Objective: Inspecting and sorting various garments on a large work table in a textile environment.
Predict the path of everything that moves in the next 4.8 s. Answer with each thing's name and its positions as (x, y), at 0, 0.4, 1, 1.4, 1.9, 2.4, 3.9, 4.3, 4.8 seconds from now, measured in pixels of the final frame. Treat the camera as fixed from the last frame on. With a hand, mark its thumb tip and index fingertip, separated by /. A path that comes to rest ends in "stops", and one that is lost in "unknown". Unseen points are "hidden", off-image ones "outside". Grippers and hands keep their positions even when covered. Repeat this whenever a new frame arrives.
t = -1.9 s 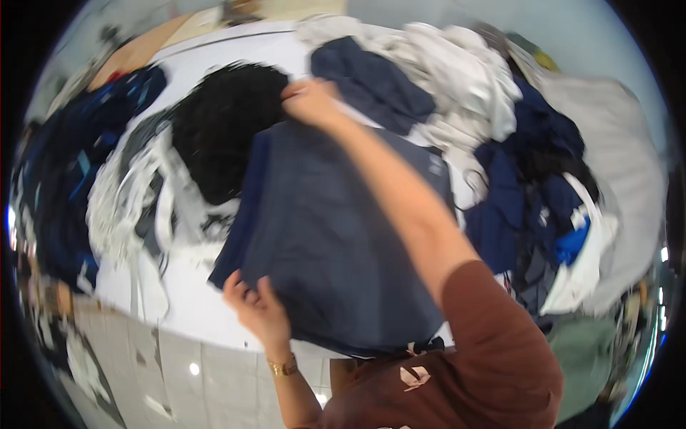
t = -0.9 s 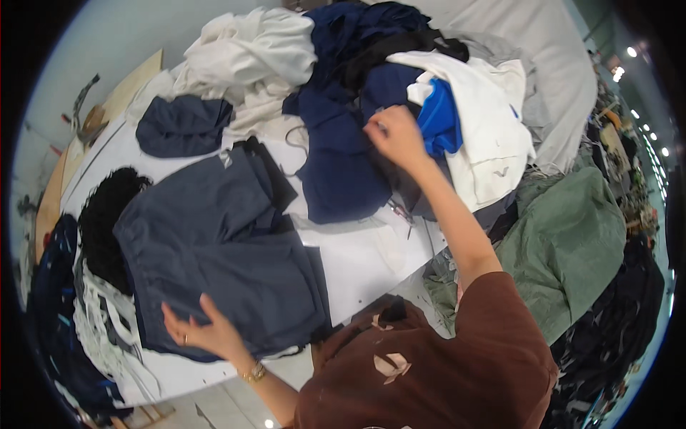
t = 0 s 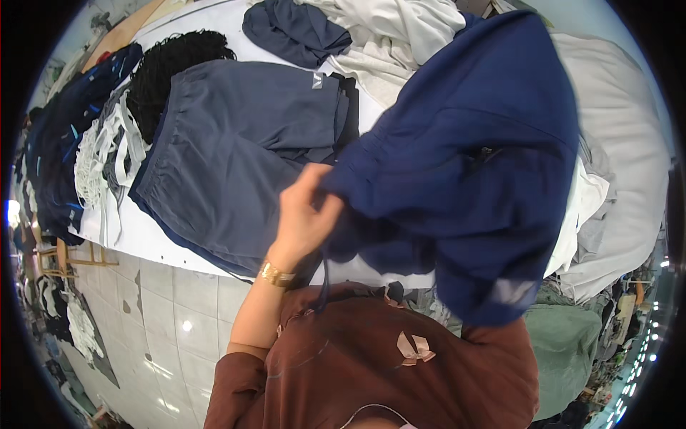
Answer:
navy shorts with logo: (466, 172) (341, 207) (334, 213) (350, 216) (342, 215) (344, 209) (343, 209) (360, 201) (286, 165)
left hand: (334, 192)/(326, 160) (287, 218)/(275, 206) (337, 255)/(328, 250) (316, 273)/(311, 253) (319, 257)/(319, 253) (334, 223)/(330, 228) (308, 192)/(297, 173) (264, 193)/(247, 187) (234, 214)/(182, 188)
right hand: (497, 43)/(494, 28) (388, 146)/(387, 139) (381, 188)/(385, 168) (406, 243)/(411, 209) (352, 212)/(342, 193) (349, 210)/(348, 196) (358, 204)/(361, 185) (441, 145)/(457, 137) outside

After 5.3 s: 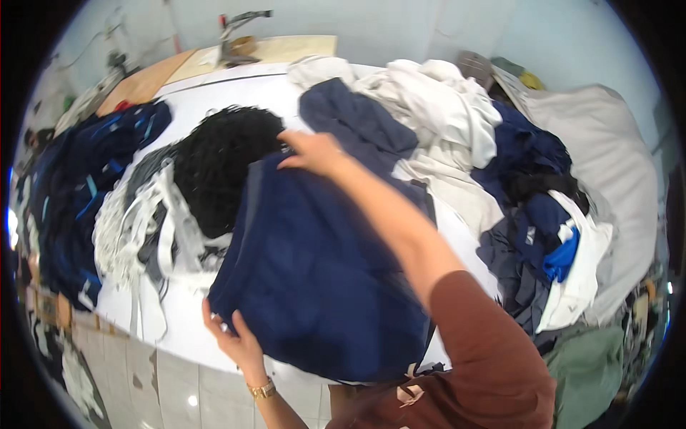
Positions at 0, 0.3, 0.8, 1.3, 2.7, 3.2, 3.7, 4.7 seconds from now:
navy shorts with logo: (322, 273) (323, 263) (332, 250) stops
white shorts: (590, 236) (590, 236) (594, 246) (595, 250) (456, 263) (453, 272) (482, 267) (388, 111)
left hand: (237, 315)/(208, 299) (226, 315)/(211, 297) (238, 307)/(199, 301) (324, 293)/(301, 273) (433, 232)/(426, 222) (422, 235)/(414, 225) (479, 284)/(486, 263) (333, 18)/outside
right hand: (284, 166)/(286, 137) (284, 170)/(287, 154) (552, 206)/(567, 202) (583, 218)/(582, 214) (465, 277)/(476, 261) (473, 289)/(487, 275) (496, 276)/(502, 258) (498, 287)/(506, 269)

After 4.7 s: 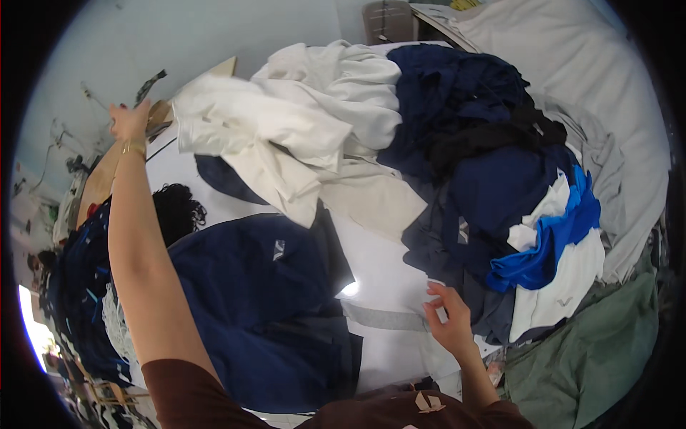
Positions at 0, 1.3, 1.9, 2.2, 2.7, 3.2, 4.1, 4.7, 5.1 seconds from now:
white shorts: (263, 134) (250, 163) stops
bright blue shorts: (547, 247) (552, 246) (537, 335) stops
bunch of navy garments: (450, 97) (450, 97) (455, 93) (448, 97) (451, 103) (462, 133) (410, 215) stops
navy shorts with drawstring: hidden hidden hidden hidden hidden (475, 120) (384, 154) (350, 356) (346, 358)
left hand: (151, 98)/(113, 102) (355, 334)/(358, 312) (295, 348)/(292, 336) (276, 353)/(274, 343) (278, 326)/(280, 318) (295, 335)/(294, 326) (294, 342)/(290, 331) (229, 313)/(186, 279) (279, 348)/(285, 336)
right hand: (427, 307)/(430, 285) (558, 188)/(569, 174) (499, 90)/(500, 76) (478, 93)/(464, 62) (469, 103)/(464, 85) (423, 193)/(424, 185) (379, 84)/(371, 76) (550, 242)/(554, 193) (368, 293)/(374, 284)

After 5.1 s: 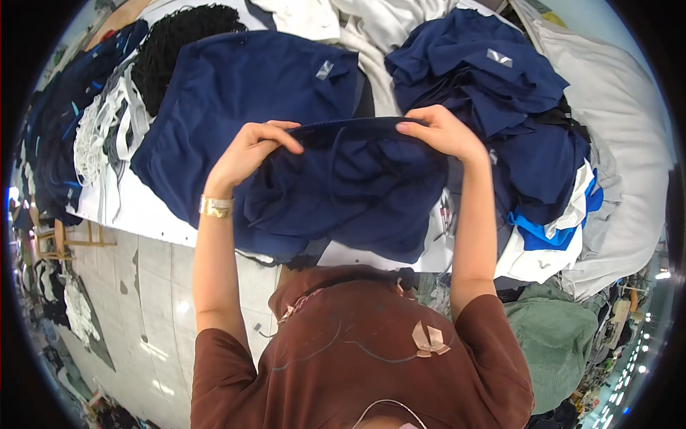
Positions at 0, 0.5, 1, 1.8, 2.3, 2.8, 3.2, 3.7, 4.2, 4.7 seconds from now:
navy shorts with drawstring: (348, 188) (343, 191) (340, 187) (334, 195) (343, 208) (339, 210) (336, 204) (335, 199) (387, 109) (390, 106)
left hand: (284, 149)/(298, 136) (289, 178)/(287, 149) (287, 188)/(274, 192) (315, 251)/(322, 247) (318, 270)/(322, 271) (307, 286)/(313, 281) (317, 279)/(319, 271) (400, 249)/(373, 213) (347, 280)/(316, 252) (247, 165)/(217, 158)
right hand: (400, 129)/(404, 129) (330, 186)/(339, 185) (297, 195)/(305, 199) (331, 199)/(330, 197) (373, 260)/(375, 241) (360, 273)/(363, 261) (343, 209)/(336, 194) (279, 154)/(266, 153) unknown

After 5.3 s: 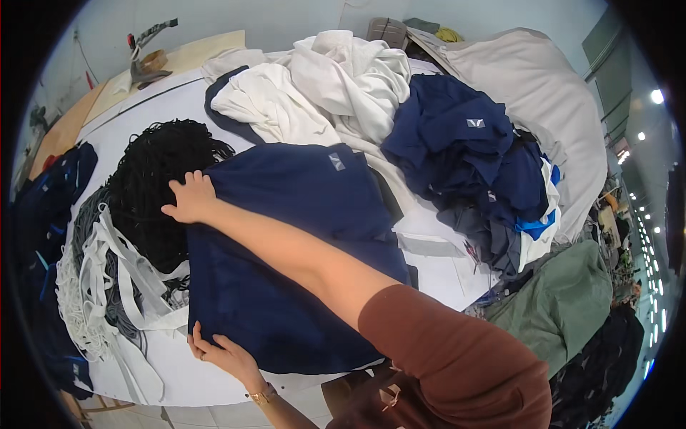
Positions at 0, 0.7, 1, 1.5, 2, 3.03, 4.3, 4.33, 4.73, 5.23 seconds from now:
navy shorts with drawstring: (295, 257) (301, 260) (301, 260) (299, 257) (300, 249) (283, 226) (276, 211) (274, 212) (237, 210) (234, 217)
left hand: (214, 337)/(196, 324) (225, 348)/(190, 353) (277, 345)/(239, 350) (239, 335)/(223, 334) (254, 326)/(230, 326) (268, 341)/(240, 332) (264, 328)/(244, 326) (262, 326)/(246, 324) (286, 332)/(260, 317) (280, 346)/(245, 332)
right hand: (174, 210)/(179, 180) (448, 133)/(453, 123) (441, 150)/(443, 136) (239, 328)/(218, 305) (261, 289)/(251, 281) (264, 294)/(262, 288) (276, 281)/(271, 258) (274, 285)/(267, 261) (230, 305)/(200, 293) (234, 315)/(226, 319)

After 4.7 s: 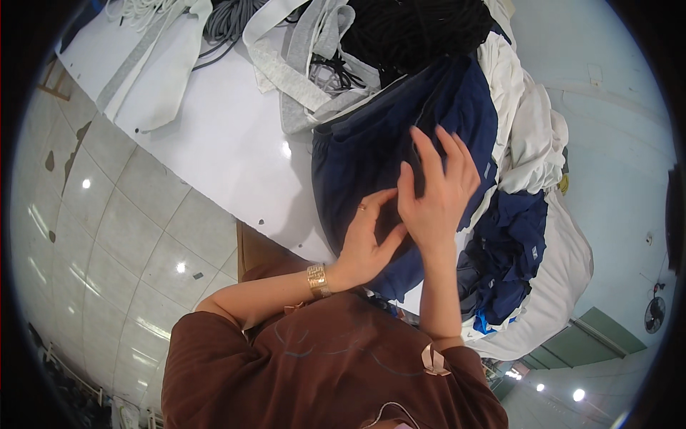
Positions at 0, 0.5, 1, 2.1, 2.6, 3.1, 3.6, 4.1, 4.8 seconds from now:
navy shorts with drawstring: (466, 123) (445, 117) (437, 192) (432, 203) (430, 205) (424, 213) (416, 237) (411, 245) (408, 254)
left hand: (400, 227)/(392, 193) (382, 230)/(350, 181) (386, 227)/(375, 202) (389, 224)/(372, 181) (389, 225)/(360, 178) (382, 227)/(370, 184) (383, 223)/(357, 173) (398, 230)/(384, 187) (401, 226)/(368, 178)
right hand: (408, 168)/(410, 133) (405, 179)/(391, 171) (392, 150)/(397, 141) (368, 155)/(371, 142) (384, 157)/(386, 146) (385, 149)/(383, 137) (376, 134)/(366, 129) (371, 149)/(363, 140) (377, 169)/(370, 160)

